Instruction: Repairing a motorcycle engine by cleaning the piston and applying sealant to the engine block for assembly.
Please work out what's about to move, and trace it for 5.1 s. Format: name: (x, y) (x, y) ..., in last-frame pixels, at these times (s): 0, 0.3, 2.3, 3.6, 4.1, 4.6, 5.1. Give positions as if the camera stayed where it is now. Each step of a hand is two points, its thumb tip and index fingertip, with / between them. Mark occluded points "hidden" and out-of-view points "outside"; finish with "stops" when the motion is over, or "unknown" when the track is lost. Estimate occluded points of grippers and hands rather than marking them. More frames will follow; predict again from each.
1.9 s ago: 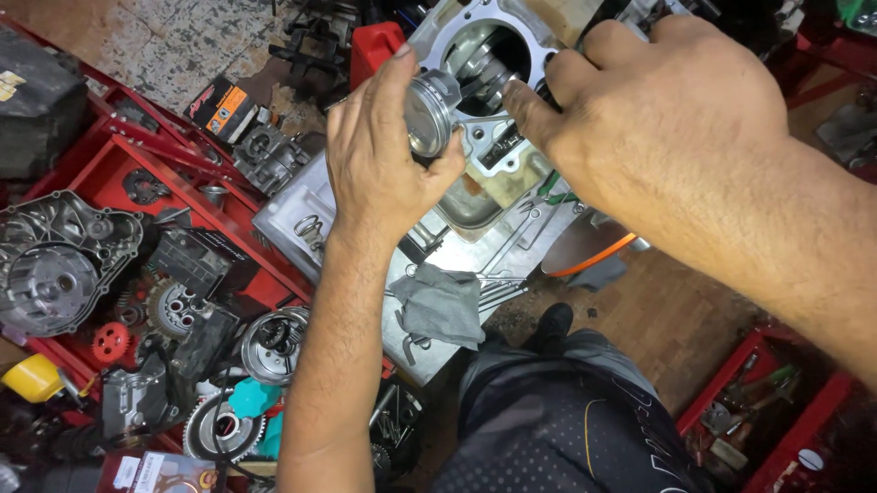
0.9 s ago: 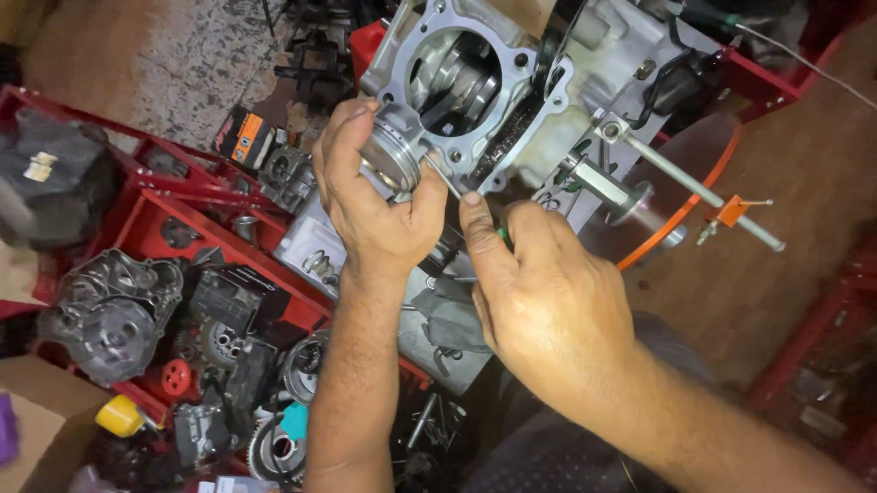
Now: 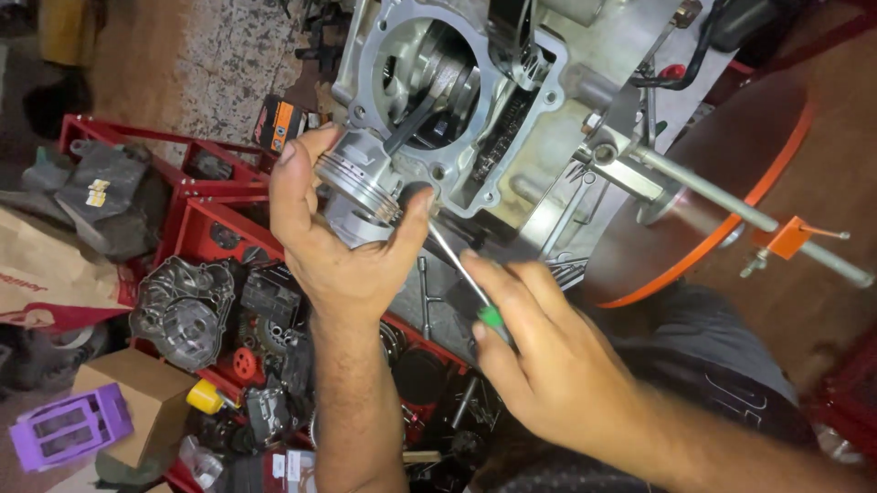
green-handled screwdriver: (478, 299) (581, 383) hidden hidden hidden hidden hidden
grey cloth rag: (473, 281) (473, 281) (473, 281) (635, 436) (728, 408) (713, 466) (554, 421)
left hand: (423, 191)/(292, 159) (442, 220)/(265, 164) (761, 413)/(714, 418) outside/(531, 469) outside/(743, 459) outside (539, 452)/(542, 436)
right hand: (485, 335)/(473, 259) (600, 417)/(568, 343) outside outside/(702, 482) outside outside (564, 483)/(553, 463)

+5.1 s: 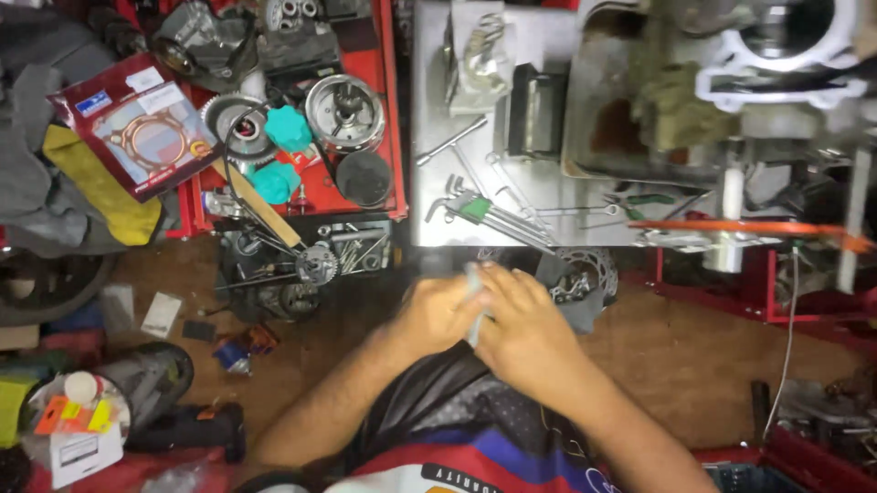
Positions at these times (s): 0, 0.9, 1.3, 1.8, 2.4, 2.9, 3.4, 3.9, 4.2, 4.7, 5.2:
grey cloth rag: (474, 301) (497, 220) (477, 242) (461, 229) (478, 251) (483, 276) (463, 229) (449, 198) (433, 228) (500, 246) (521, 219)
left hand: (486, 295)/(487, 293) (431, 193)/(528, 217) (482, 205)/(512, 244) (471, 221)/(469, 214) (488, 250)/(472, 262) (491, 265)/(482, 273) (482, 258)/(486, 266) (454, 235)/(468, 246) (431, 240)/(452, 247) (479, 244)/(491, 260) (508, 256)/(539, 222)
right hand: (470, 329)/(475, 313) (524, 181)/(506, 205) (497, 210)/(490, 203) (454, 261)/(471, 214) (486, 255)/(499, 252) (525, 205)/(507, 234) (485, 220)/(491, 217) (491, 226)/(490, 205) (469, 244)/(489, 211) (552, 215)/(525, 230) (556, 208)/(541, 215)

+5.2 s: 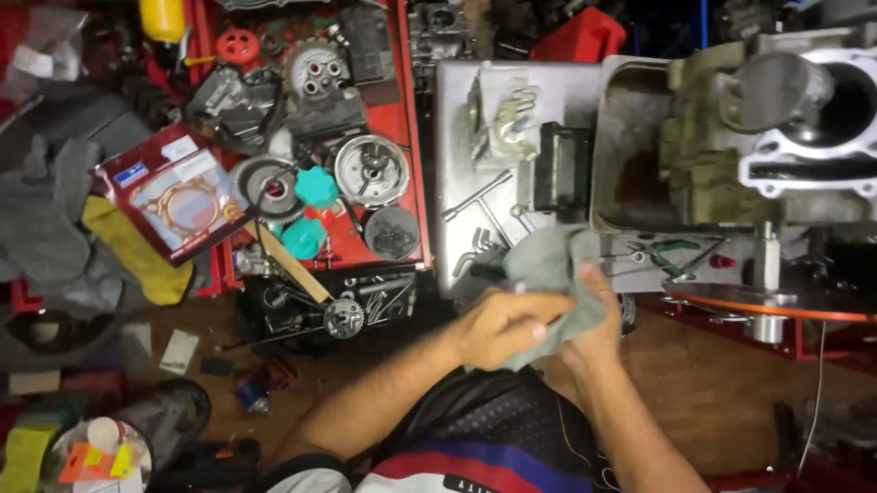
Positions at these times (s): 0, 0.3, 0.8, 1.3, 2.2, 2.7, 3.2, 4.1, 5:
grey cloth rag: (552, 281) (577, 287) (568, 282) (576, 275) (479, 260) (491, 335) (503, 290) (512, 319) (541, 254)
left hand: (544, 327)/(572, 288) (559, 360)/(576, 279) (529, 331)/(549, 246) (500, 289)/(532, 219) (480, 245)/(494, 240) (481, 308)/(475, 313) (491, 272)/(495, 274) (510, 301)/(507, 300) (520, 307)/(542, 292)
right hand: (586, 265)/(570, 273) (583, 264)/(564, 265) (581, 276)/(561, 259) (558, 284)/(548, 241) (469, 338)/(493, 273) (516, 303)/(525, 296) (483, 372)/(532, 269) (507, 327)/(507, 305) (582, 236)/(571, 252)

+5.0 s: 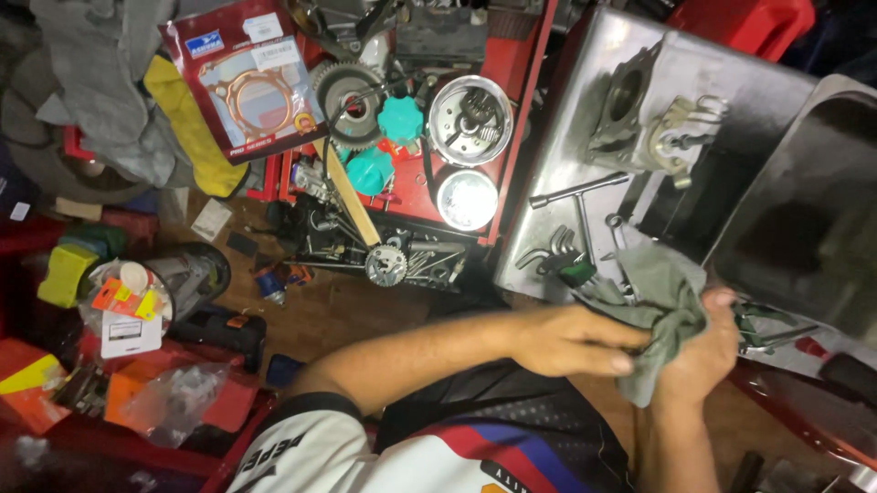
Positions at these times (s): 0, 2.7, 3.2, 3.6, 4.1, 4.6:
grey cloth rag: (658, 304) hidden hidden hidden hidden (633, 320)
right hand: (715, 303)/(683, 305) outside outside outside outside outside

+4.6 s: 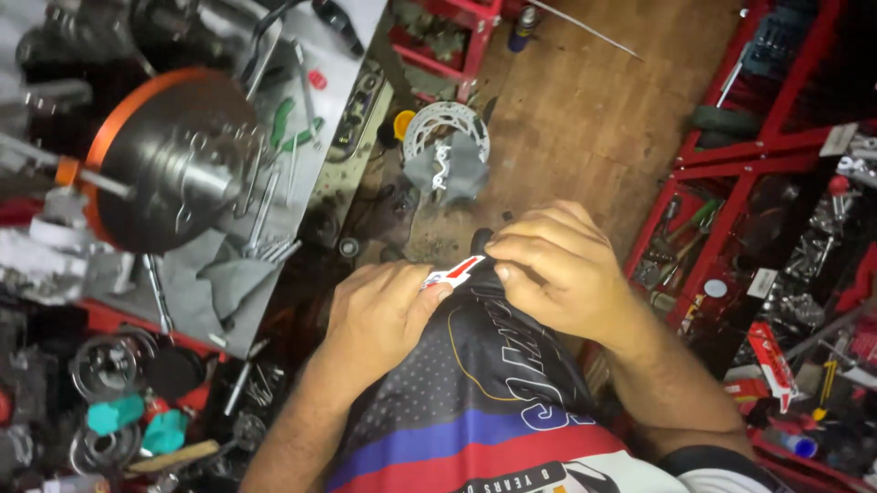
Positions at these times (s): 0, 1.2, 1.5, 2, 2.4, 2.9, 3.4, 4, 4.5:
red and white sealant packet: (454, 273) (451, 286) (438, 293) (412, 301) (434, 279) (406, 286) (378, 305) (373, 300) (395, 302)
left hand: (448, 287)/(435, 278) (439, 304)/(423, 300) (429, 308)/(424, 299) (412, 311)/(408, 301) (434, 283)/(425, 287) (390, 306)/(387, 308) (355, 318)/(360, 324) (345, 307)/(349, 312) (369, 307)/(377, 308)
right hand: (497, 260)/(490, 253) (477, 256)/(485, 269) (528, 230)/(528, 236) (615, 221)/(624, 183) (460, 294)/(452, 277) (412, 302)/(417, 281) (383, 309)/(379, 305) (363, 301)/(374, 293) (388, 300)/(397, 292)

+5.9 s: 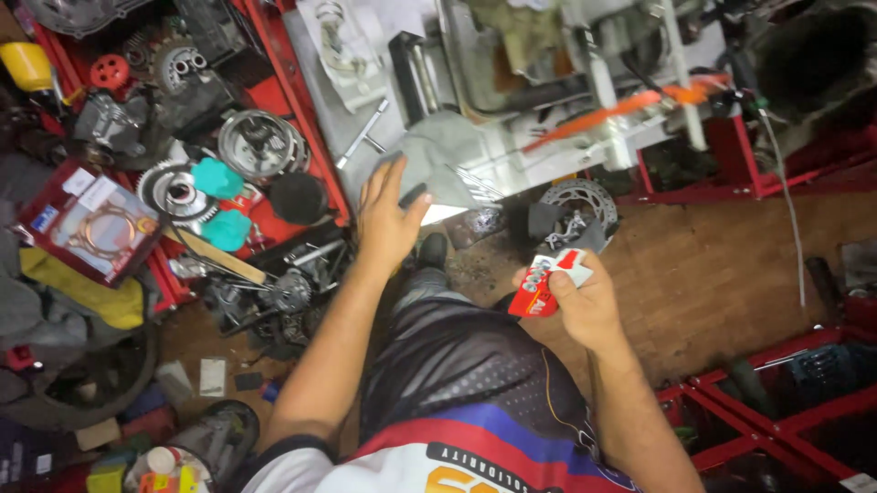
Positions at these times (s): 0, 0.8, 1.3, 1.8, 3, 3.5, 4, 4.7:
grey cloth rag: (436, 157) (391, 163) (417, 229) (588, 266) (609, 246) (541, 212) (355, 231) (251, 196)
red and white sealant packet: (547, 282) (458, 186) (460, 174) (460, 174) (460, 174) (460, 174) (441, 170) hidden
left hand: (429, 200)/(407, 164) (350, 152)/(355, 170) (420, 264)/(429, 239) (646, 413)/(638, 315) (573, 326)/(609, 294) (508, 214)/(515, 219) (339, 237)/(343, 239) (269, 221)/(225, 196)
right hand: (535, 271)/(538, 272) (450, 186)/(462, 190) (435, 257)/(436, 205) (612, 272)/(611, 280) (615, 251)/(609, 242) (502, 279)/(507, 255) (442, 199)/(437, 176) (436, 187)/(446, 185)

